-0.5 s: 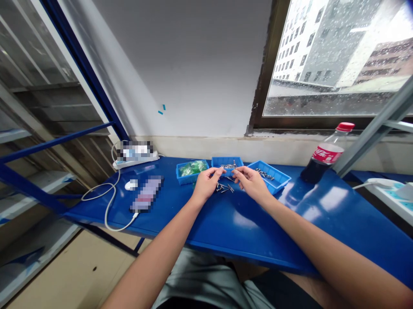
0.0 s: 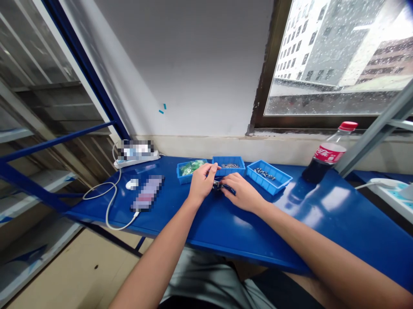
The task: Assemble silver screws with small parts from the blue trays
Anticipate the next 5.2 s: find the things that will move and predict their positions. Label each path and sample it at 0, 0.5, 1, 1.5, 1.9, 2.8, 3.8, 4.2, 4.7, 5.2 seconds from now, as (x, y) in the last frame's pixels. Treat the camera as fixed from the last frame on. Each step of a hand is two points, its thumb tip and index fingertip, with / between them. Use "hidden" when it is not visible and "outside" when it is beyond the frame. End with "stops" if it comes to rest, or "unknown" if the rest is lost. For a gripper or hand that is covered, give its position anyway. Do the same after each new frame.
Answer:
bunch of loose silver screws: (218, 185) (215, 185) (223, 185) (225, 184) stops
left hand: (218, 165)/(221, 170) (212, 189)/(214, 183) (217, 192)/(224, 183) (216, 180)/(228, 175) (230, 166)/(235, 160) (232, 177)/(229, 164) (233, 176)/(232, 170) (230, 174)/(227, 169) (231, 174)/(227, 165) (235, 177)/(233, 170)
right hand: (224, 190)/(218, 187) (225, 192)/(219, 186) (229, 187)/(223, 183) (233, 180)/(227, 178) (235, 173)/(237, 165) (234, 174)/(237, 168) (237, 172)/(241, 168) (232, 176)/(234, 169) (233, 175)/(235, 174) (229, 180)/(232, 174)

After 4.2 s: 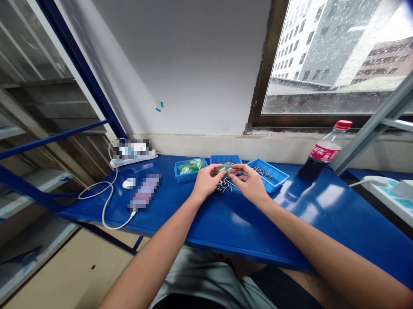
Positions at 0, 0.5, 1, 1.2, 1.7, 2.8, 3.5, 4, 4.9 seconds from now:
small green plastic packet: (226, 168) (226, 167) (227, 169) (225, 169) (196, 163) hidden hidden hidden hidden
left hand: (228, 172)/(225, 167) (228, 173)/(224, 164) (232, 175)/(230, 169) (226, 170)/(224, 166) (192, 161)/(196, 157) (211, 170)/(207, 162) (213, 175)/(205, 166) (213, 168)/(211, 160) (223, 175)/(226, 172)
right hand: (230, 175)/(232, 168) (231, 174)/(232, 172) (227, 179)/(230, 173) (228, 177)/(230, 172) (227, 179)/(226, 179) (228, 180)/(225, 180) (226, 184)/(223, 182) (224, 189)/(219, 191) (229, 178)/(225, 176)

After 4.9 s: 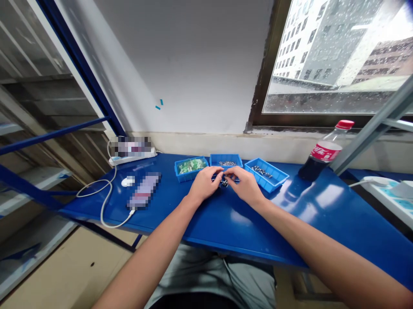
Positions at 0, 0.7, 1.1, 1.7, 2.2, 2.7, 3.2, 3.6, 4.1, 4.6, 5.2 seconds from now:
left hand: (223, 175)/(226, 171) (223, 180)/(228, 174) (221, 180)/(227, 176) (222, 182)/(229, 173) (226, 178)/(228, 179) (221, 180)/(226, 177) (226, 185)/(229, 179) (225, 187)/(229, 183) (221, 179)/(224, 176) (223, 183)/(230, 173) (228, 178)/(229, 176)
right hand: (228, 178)/(225, 175) (228, 177)/(227, 175) (226, 180)/(225, 178) (227, 182)/(226, 178) (229, 180)/(226, 177) (225, 180)/(226, 179) (231, 175)/(227, 173) (250, 166)/(248, 165) (228, 181)/(224, 180) (228, 181)/(228, 179) (230, 181)/(228, 178)

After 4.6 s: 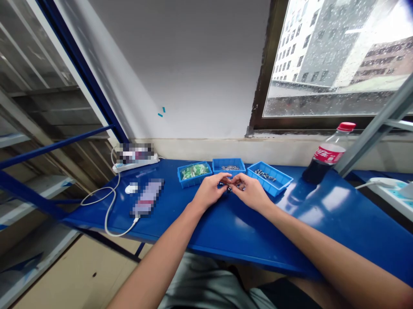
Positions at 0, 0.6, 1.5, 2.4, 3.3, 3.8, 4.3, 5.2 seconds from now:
left hand: (227, 188)/(234, 178) (232, 182)/(233, 181) (229, 185)/(233, 179) (230, 183)/(228, 175) (230, 182)/(226, 181) (227, 177)/(219, 170) (224, 175)/(222, 167) (230, 182)/(231, 181)
right hand: (232, 186)/(232, 184) (235, 185)/(232, 183) (233, 187)/(231, 182) (232, 184)/(233, 181) (232, 183)/(236, 177) (234, 180)/(235, 177) (232, 182)/(231, 180) (250, 173)/(246, 171)

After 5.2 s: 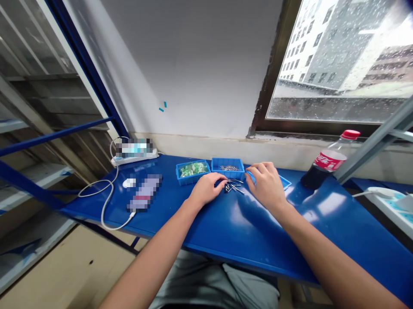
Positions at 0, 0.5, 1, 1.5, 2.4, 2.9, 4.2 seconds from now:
left hand: (227, 182)/(229, 181) (220, 177)/(223, 171) (223, 181)/(228, 178) (224, 183)/(228, 182) stops
right hand: (248, 174)/(244, 173) (229, 194)/(220, 195) (231, 192)/(225, 193) (231, 189)/(226, 189) (234, 179)/(233, 176) (230, 183)/(229, 182) (231, 181)/(229, 180)

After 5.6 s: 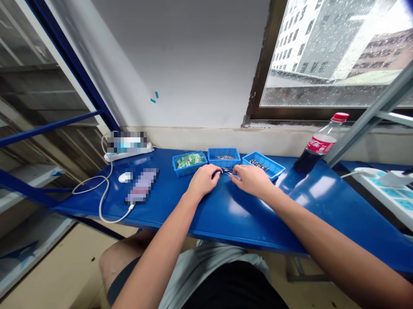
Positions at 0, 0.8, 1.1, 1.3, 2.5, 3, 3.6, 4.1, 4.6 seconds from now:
left hand: (220, 173)/(223, 172) (227, 162)/(232, 159) (222, 170)/(226, 167) (222, 169)/(227, 167) (226, 168)/(229, 162) (228, 168)/(230, 160) (225, 172)/(229, 157) (227, 172)/(228, 158) (226, 167)/(222, 154)
right hand: (231, 176)/(235, 177) (231, 172)/(228, 168) (232, 172)/(229, 170) (231, 175)/(227, 175) (231, 169)/(235, 165) (233, 168)/(231, 163) (229, 172)/(227, 169) (230, 168)/(230, 171) (228, 170)/(228, 173)

